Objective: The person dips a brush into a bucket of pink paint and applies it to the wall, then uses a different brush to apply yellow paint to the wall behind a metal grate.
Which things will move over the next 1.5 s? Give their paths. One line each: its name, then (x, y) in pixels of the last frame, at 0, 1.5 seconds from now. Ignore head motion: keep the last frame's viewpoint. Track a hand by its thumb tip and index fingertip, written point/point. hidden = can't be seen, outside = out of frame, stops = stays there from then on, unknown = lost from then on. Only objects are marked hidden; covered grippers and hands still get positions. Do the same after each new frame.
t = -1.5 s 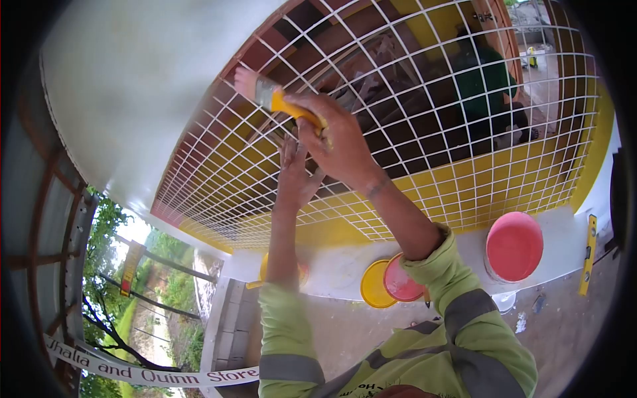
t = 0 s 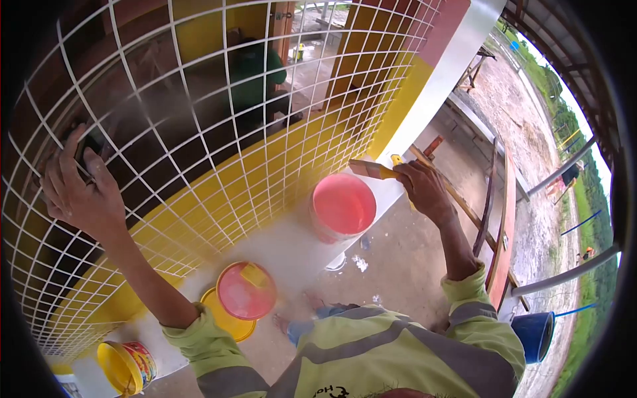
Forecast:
yellow-handled paintbrush with pink bristles: (383, 172) (347, 206)
left hand: (84, 150)/(79, 126) (84, 165)/(71, 141)
right hand: (400, 177)/(399, 170) (351, 201)/(350, 201)

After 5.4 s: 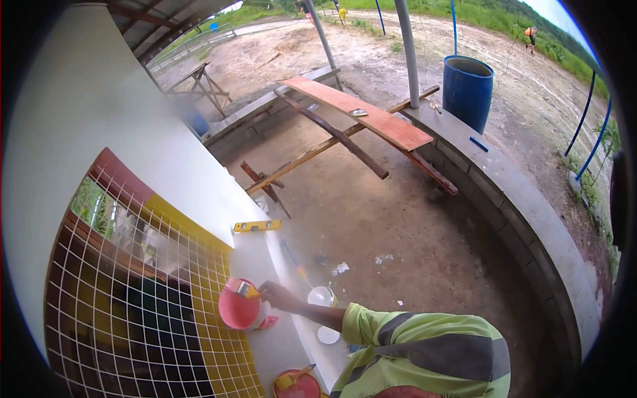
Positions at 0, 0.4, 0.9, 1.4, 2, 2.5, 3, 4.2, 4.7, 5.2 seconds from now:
yellow-handled paintbrush with pink bristles: hidden (256, 291) (250, 339) outside outside hidden hidden hidden hidden hidden

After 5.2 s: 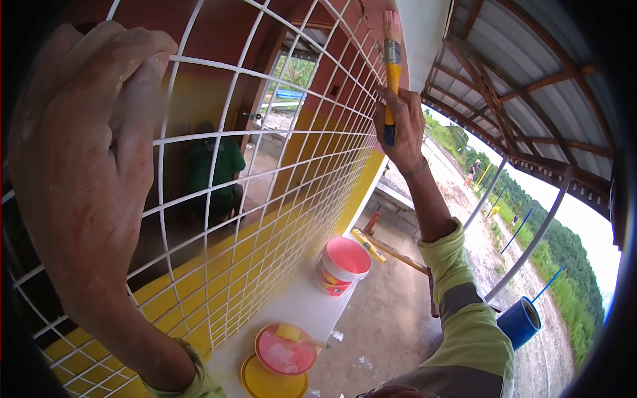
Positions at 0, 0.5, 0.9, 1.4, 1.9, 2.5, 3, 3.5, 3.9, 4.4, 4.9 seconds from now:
yellow-handled paintbrush with pink bristles: (393, 70) (396, 73) (398, 78) (402, 110) (426, 160) (376, 185) (421, 166) (368, 184) (372, 217) (385, 194) (320, 227)
left hand: (150, 66)/(159, 50) (146, 68)/(161, 49) (143, 71)/(154, 52) (138, 78)/(148, 58) (163, 46)/(166, 35) (403, 230)/(379, 214) (460, 242)/(398, 252) (428, 269)/(369, 274) (429, 291)/(368, 298) (433, 273)/(378, 281) (368, 281)/(336, 284)
right hand: (377, 104)/(381, 89) (381, 108)/(385, 91) (384, 112)/(388, 93) (386, 141)/(391, 126) (409, 187)/(421, 171) (377, 256)/(416, 182) (404, 56)/(422, 47) (416, 43)/(422, 25) (413, 80)/(409, 78) (399, 51)/(421, 37) (385, 210)/(375, 216)

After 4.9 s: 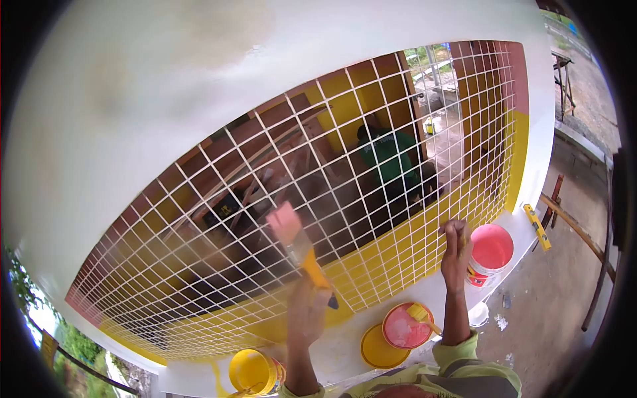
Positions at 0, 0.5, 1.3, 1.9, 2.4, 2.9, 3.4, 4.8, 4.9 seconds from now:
yellow-handled paintbrush with pink bristles: (308, 260) (398, 238) (513, 283) (419, 189) (341, 131) (389, 113) (338, 147) (302, 133) (285, 151)
left hand: (324, 290)/(326, 286) (404, 268)/(399, 257) (308, 251)/(304, 249) (305, 233)/(296, 218) (309, 235)/(304, 224) (308, 230)/(304, 222) (308, 233)/(303, 223) (312, 238)/(305, 223) (311, 238)/(305, 223)
right hand: (451, 224)/(445, 229) (438, 258)/(416, 249) (510, 301)/(512, 292) (434, 240)/(430, 221) (376, 153)/(341, 154) (417, 139)/(388, 134) (373, 168)/(332, 170) (328, 148)/(304, 146) (317, 168)/(289, 168)

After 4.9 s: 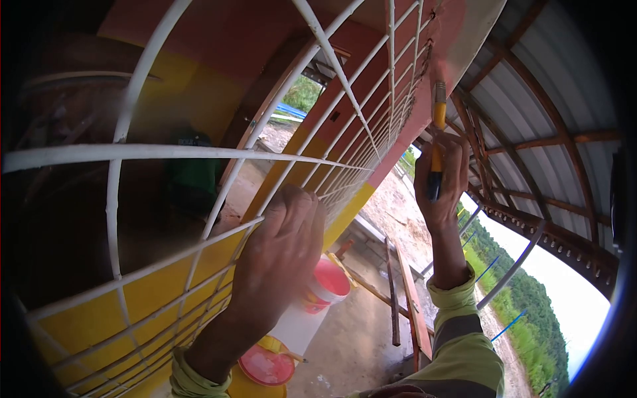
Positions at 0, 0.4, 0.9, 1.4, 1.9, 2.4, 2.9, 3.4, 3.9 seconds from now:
yellow-handled paintbrush with pink bristles: (440, 112) (446, 101) (448, 102) (457, 117) (436, 129) (452, 118) (468, 135) (463, 129) (466, 141)
right hand: (426, 146)/(435, 127) (430, 137)/(440, 117) (436, 142)/(444, 122) (434, 150)/(446, 135) (426, 158)/(434, 140) (444, 153)/(451, 137) (462, 164)/(467, 152) (460, 161)/(466, 152) (464, 172)/(469, 165)

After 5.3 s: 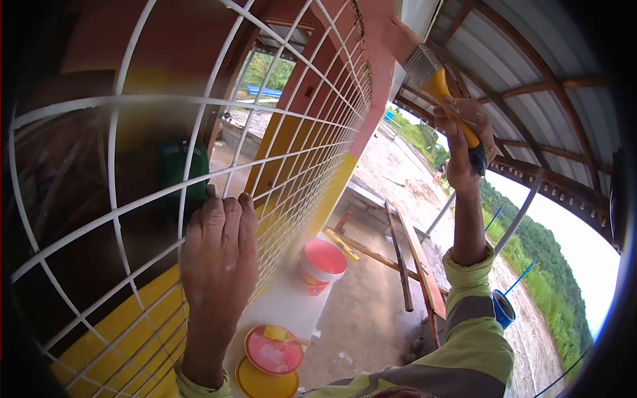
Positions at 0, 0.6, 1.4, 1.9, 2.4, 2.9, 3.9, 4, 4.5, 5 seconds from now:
yellow-handled paintbrush with pink bristles: (433, 82) (427, 82) (436, 54) (439, 60) (432, 25) (405, 181) (366, 110) (356, 104) (352, 74) (359, 60)
left hand: (246, 230)/(237, 194) (244, 230)/(236, 198) (244, 234)/(235, 199) (245, 234)/(235, 199) (242, 234)/(236, 200) (251, 230)/(254, 201) (173, 142)/(138, 76) (173, 147)/(136, 73) (166, 139)/(158, 66) (166, 139)/(158, 66)
right hand: (444, 124)/(447, 111) (439, 127)/(442, 115) (441, 105)/(447, 85) (429, 121)/(445, 99) (417, 89)/(432, 67) (405, 252)/(413, 200) (392, 164)/(366, 146) (386, 161)/(356, 145) (382, 138)/(350, 120) (380, 129)/(367, 108)

